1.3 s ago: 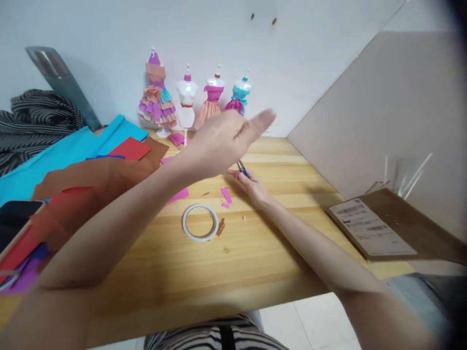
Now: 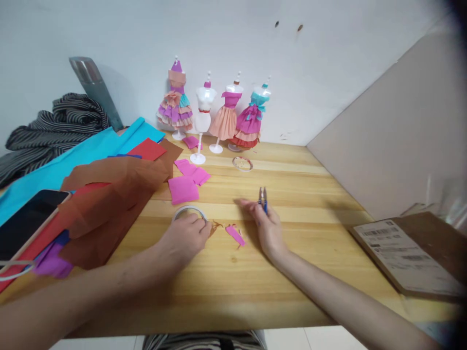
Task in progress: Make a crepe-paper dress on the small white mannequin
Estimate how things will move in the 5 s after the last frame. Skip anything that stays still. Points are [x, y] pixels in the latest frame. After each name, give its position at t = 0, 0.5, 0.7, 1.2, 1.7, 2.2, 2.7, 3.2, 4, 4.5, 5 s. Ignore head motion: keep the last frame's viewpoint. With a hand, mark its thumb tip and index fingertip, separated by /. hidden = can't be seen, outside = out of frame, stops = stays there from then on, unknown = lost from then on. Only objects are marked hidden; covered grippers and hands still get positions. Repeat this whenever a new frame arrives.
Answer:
blue thread snips: [263, 201] [249, 175] [234, 180] [255, 168] [263, 146] [257, 218] [245, 175] [234, 166] [228, 153] [229, 155] [234, 151]
right hand: [253, 203]/[249, 209] [244, 174]/[242, 183] [230, 179]/[228, 191] [245, 170]/[244, 173] [257, 143]/[255, 144] [255, 219]/[255, 224] [238, 191]/[239, 187] [225, 176]/[225, 177] [218, 155]/[215, 166] [219, 159]/[218, 174] [223, 156]/[222, 170]

